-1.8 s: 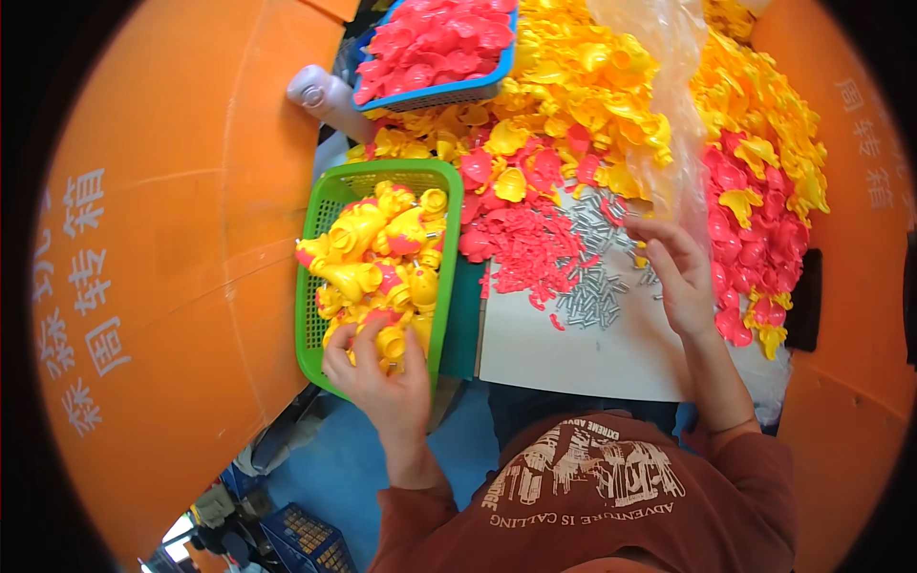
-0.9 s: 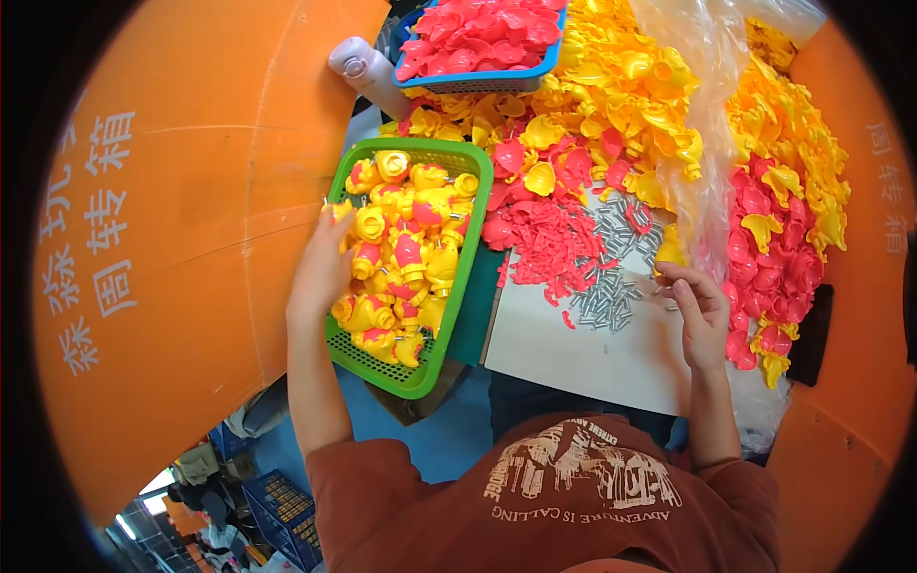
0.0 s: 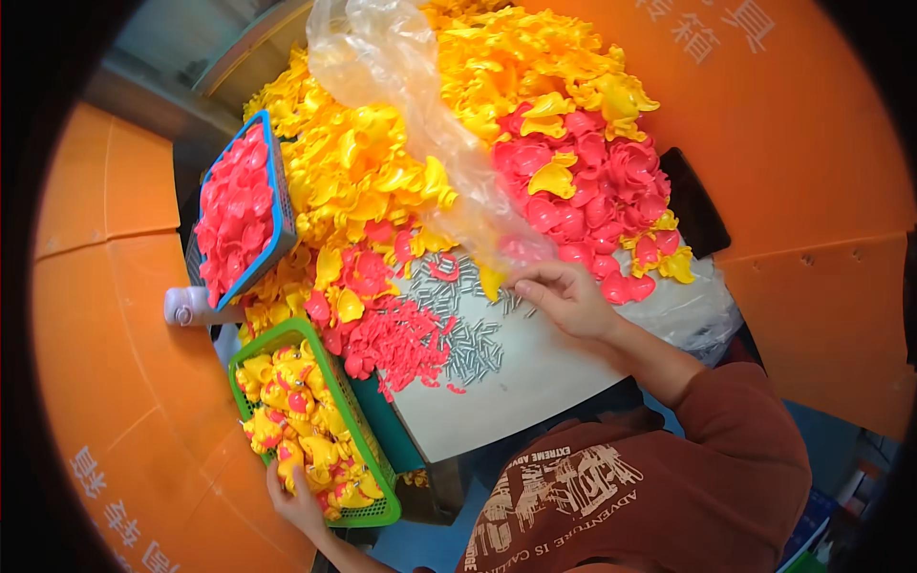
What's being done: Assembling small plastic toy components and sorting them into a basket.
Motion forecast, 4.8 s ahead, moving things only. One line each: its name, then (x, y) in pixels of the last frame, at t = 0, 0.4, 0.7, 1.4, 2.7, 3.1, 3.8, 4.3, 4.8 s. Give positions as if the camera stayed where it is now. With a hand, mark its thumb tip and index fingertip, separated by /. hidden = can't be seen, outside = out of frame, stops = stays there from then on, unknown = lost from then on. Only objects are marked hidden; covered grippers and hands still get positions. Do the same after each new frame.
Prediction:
yellow toy body half: (553, 176) (549, 177) (494, 230) (434, 334) (431, 338) (410, 360) (405, 348) (432, 334) (433, 325)
pink rounded shell piece: hidden hidden hidden hidden hidden hidden (437, 301) (448, 316) (433, 352)
small metal pin: hidden hidden hidden hidden (406, 332) (386, 360) (384, 352) (404, 332) (416, 336)
left hand: (294, 469)/(276, 461) (278, 480)/(263, 471) (466, 354)/(420, 313) (439, 334)/(437, 325) (437, 340)/(430, 325) (408, 359)/(406, 345) (406, 346)/(403, 335) (411, 335)/(422, 314) (398, 347)/(425, 312)
right hand: (522, 287)/(510, 282) (556, 195)/(556, 181) (512, 241)/(507, 230) (485, 302)/(483, 296) (449, 305)/(437, 293) (487, 280)/(484, 271) (446, 282)/(448, 290) (462, 339)/(446, 326) (450, 363)/(431, 347)

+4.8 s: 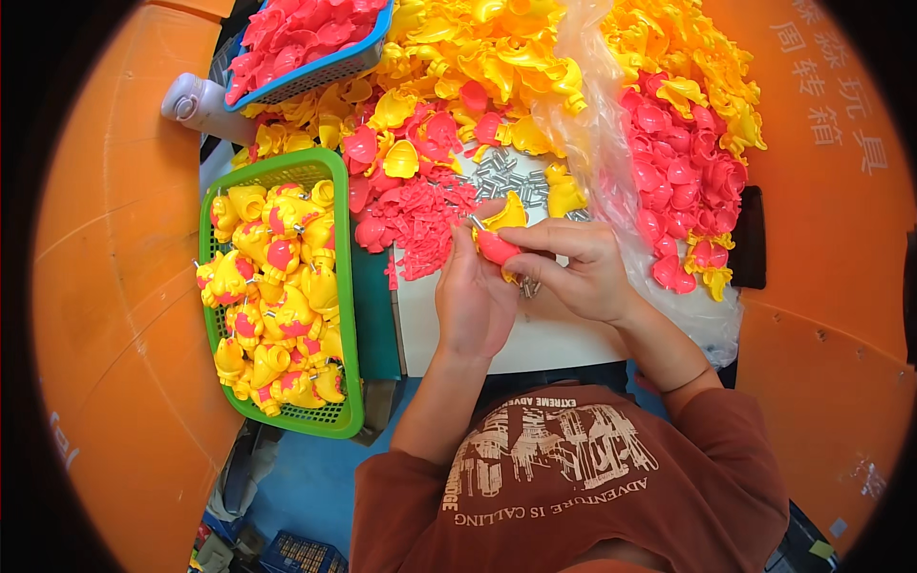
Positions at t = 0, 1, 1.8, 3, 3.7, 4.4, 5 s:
yellow toy body half: (504, 219) (499, 234) (471, 262) (464, 234) (479, 227) (501, 247) (506, 272)
pink rounded shell piece: (496, 248) hidden (464, 281) (453, 254) (460, 247) (479, 263) (502, 280)
yellow toy body half: (563, 191) (563, 191) (563, 191) hidden (522, 201) (568, 195) (523, 276)
small metal pin: (477, 223) (468, 237) (440, 245) (430, 223) (437, 214) (463, 227) (486, 229)
left hand: (451, 227)/(498, 201) (460, 246)/(492, 219) (437, 257)/(465, 233) (421, 232)/(456, 208) (418, 227)/(471, 194) (443, 235)/(499, 203) (478, 257)/(497, 220)
right hand: (517, 267)/(506, 240) (500, 275)/(488, 257) (490, 245)/(485, 232) (501, 158)/(503, 143) (530, 213)/(532, 178) (571, 215)/(574, 150) (532, 305)/(513, 236)

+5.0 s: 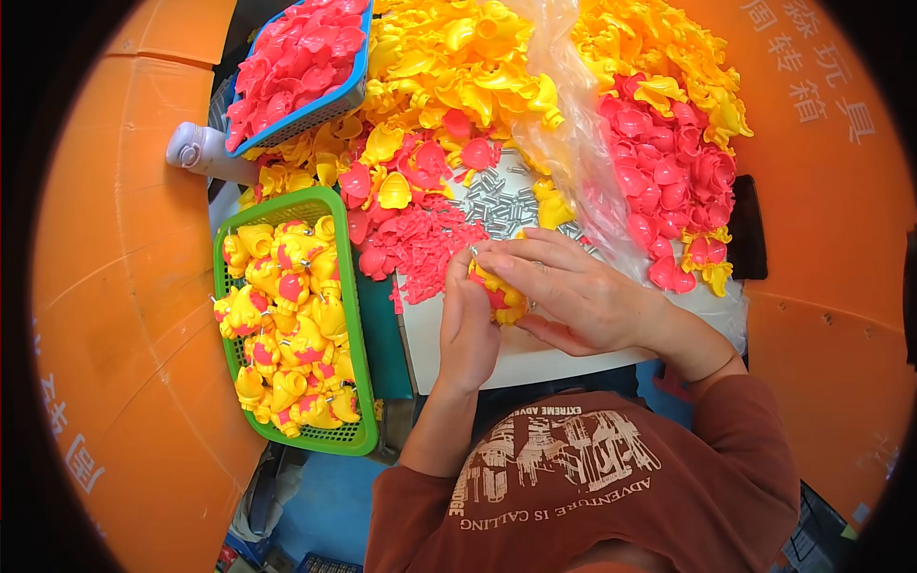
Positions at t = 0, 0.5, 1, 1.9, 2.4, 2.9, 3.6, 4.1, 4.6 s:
yellow toy body half: (494, 291) (493, 293) (508, 295) (511, 283) (510, 277) (513, 282) (506, 249) (276, 345) hidden
yellow toy body half: (509, 294) (504, 289) (519, 301) (520, 289) (518, 283) (523, 288) (509, 252) (279, 344) hidden
yellow toy body half: (659, 93) (659, 93) (659, 93) (659, 93) (659, 93) (659, 93) (659, 93) (662, 91) (589, 136)
small metal pin: (473, 252) (473, 262) (490, 296) (482, 284) (484, 281) (487, 295) (471, 257) hidden hidden
left hand: (467, 279)/(485, 241) (535, 313)/(495, 253) (554, 331)/(504, 264) (493, 301)/(498, 252) (490, 298)/(492, 250) (507, 308)/(497, 258) (499, 268)/(481, 237) (275, 317)/(238, 317) (457, 245)/(464, 224)
right hand: (524, 319)/(492, 258) (530, 322)/(494, 272) (536, 267)/(514, 245) (533, 259)/(511, 231) (520, 329)/(514, 223) (544, 289)/(523, 213) (520, 251)/(501, 243) (640, 113)/(646, 90) (604, 164)/(603, 156)

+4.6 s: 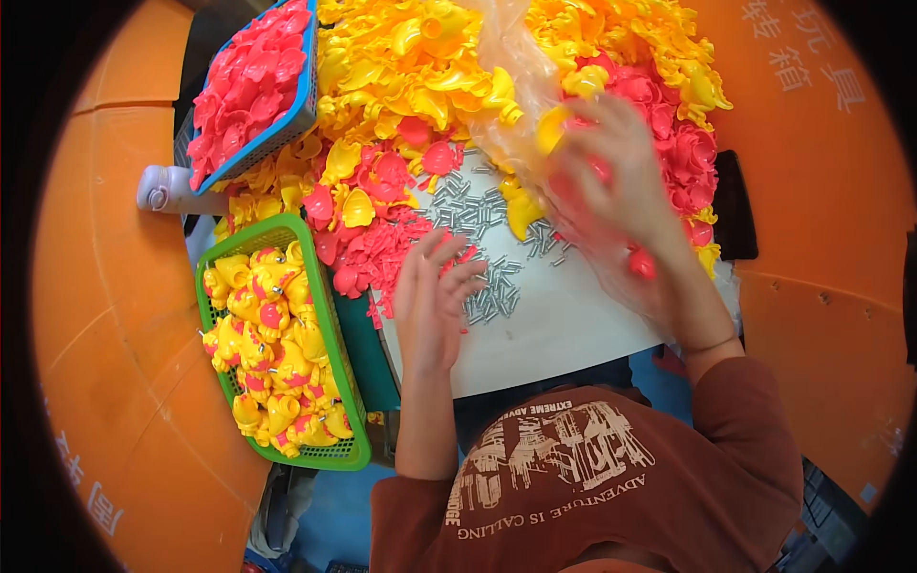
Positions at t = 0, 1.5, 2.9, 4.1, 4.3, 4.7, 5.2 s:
yellow toy body half: (553, 129) (465, 275) (410, 297) (454, 290) (454, 294) (448, 297) (453, 308)
small metal pin: hidden (485, 244) (388, 277) (425, 265) (430, 262) (426, 264) (437, 273)
small pink ridge piece: hidden hidden hidden (471, 241) (457, 271) (449, 266) (452, 275)
left hand: (425, 258)/(432, 234) (468, 262)/(459, 251) (377, 283)/(400, 271) (421, 272)/(449, 259) (417, 272)/(445, 261) (408, 271)/(440, 256) (407, 282)/(447, 268)
right hand: (574, 156)/(572, 148) (492, 251)/(483, 241) (478, 256)/(472, 247) (487, 251)/(488, 241) (470, 282)/(464, 267) (473, 274)/(460, 255) (465, 283)/(458, 275)

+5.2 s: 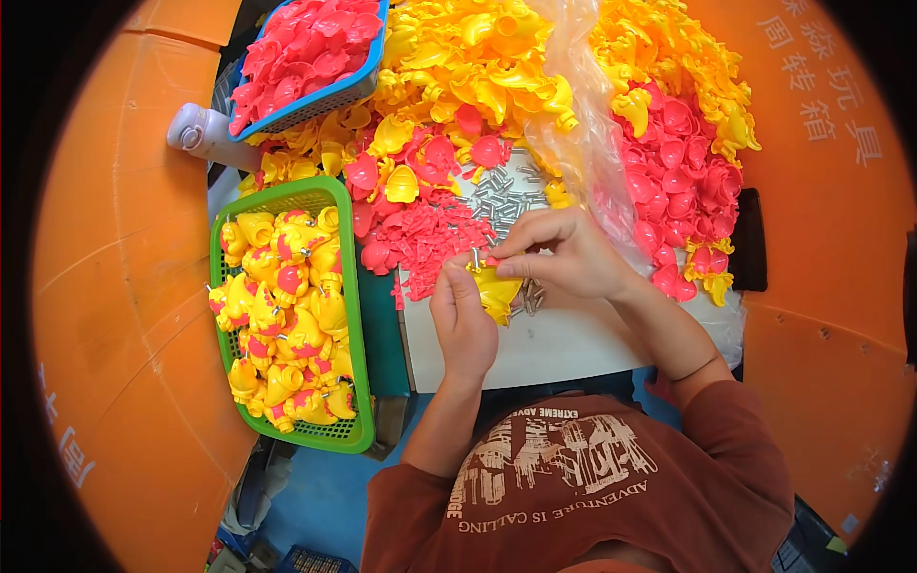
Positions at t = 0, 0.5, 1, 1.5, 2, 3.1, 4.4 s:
yellow toy body half: (496, 291) (432, 285) (425, 287) (418, 292) (434, 289) (469, 246) (503, 239)
small metal pin: (476, 258) (404, 269) (390, 271) (384, 283) (401, 276) (447, 234) (475, 234)
small pink ridge piece: (491, 262) (420, 264) hidden hidden hidden hidden hidden
pink rounded shell piece: hidden hidden hidden hidden hidden (515, 241) (494, 264)
small yellow cup-shaped piece: (401, 185) (401, 185) (401, 185) (386, 196) hidden hidden hidden
left hand: (445, 262)/(484, 255) (383, 276)/(421, 260) (388, 271)/(413, 263) (397, 276)/(403, 271) (414, 271)/(422, 263) (481, 235)/(464, 222) (441, 244)/(488, 213)
right hand: (503, 271)/(496, 263) (436, 205)/(431, 178) (447, 206)/(441, 189) (398, 219)/(398, 202) (431, 191)/(442, 177) (519, 268)/(520, 256) (520, 275)/(518, 266)

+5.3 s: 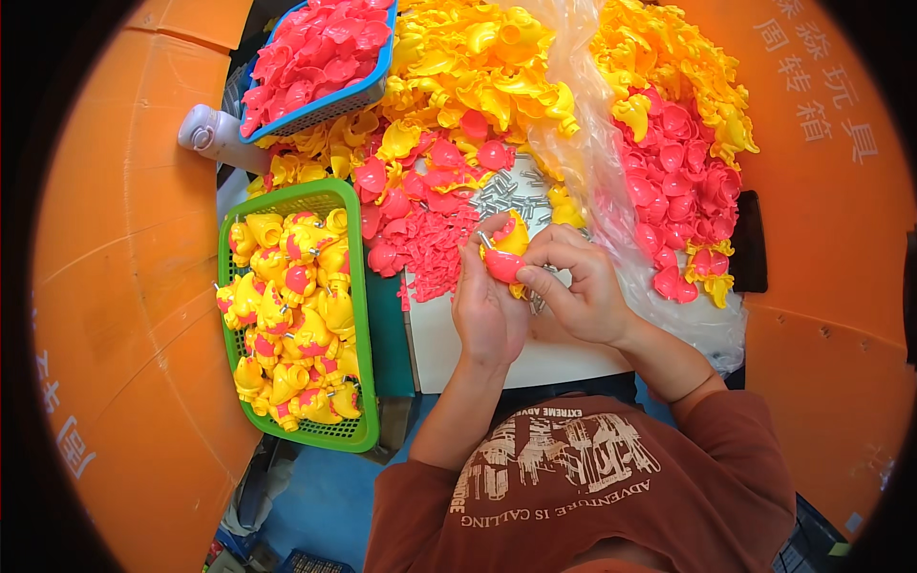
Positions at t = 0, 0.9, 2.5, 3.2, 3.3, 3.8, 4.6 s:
yellow toy body half: (510, 244) (473, 262) (511, 287) (515, 273) (517, 274) (536, 271) (510, 245)
small metal pin: (483, 238) (440, 256) (497, 250) (497, 265) (500, 269) (519, 273) (469, 241)
small pink ridge piece: hidden (455, 244) hidden (522, 256) (525, 256) (544, 259) hidden
pink rounded shell piece: (503, 265) (467, 288) (504, 292) (498, 298) (500, 299) hidden hidden
yellow toy body half: (565, 208) (565, 208) (532, 303) (533, 280) (536, 281) (545, 281) (517, 251)
left hand: (457, 248)/(498, 216) (444, 266)/(466, 235) (477, 265)/(508, 236) (541, 301)/(518, 248) (543, 302)/(518, 248) (547, 298)/(516, 241) (482, 255)/(488, 231)
right hand: (526, 274)/(523, 268) (525, 246)/(527, 225) (542, 328)/(520, 271) (543, 302)/(523, 244) (545, 293)/(525, 233) (561, 261)/(538, 242) (524, 264)/(527, 217)

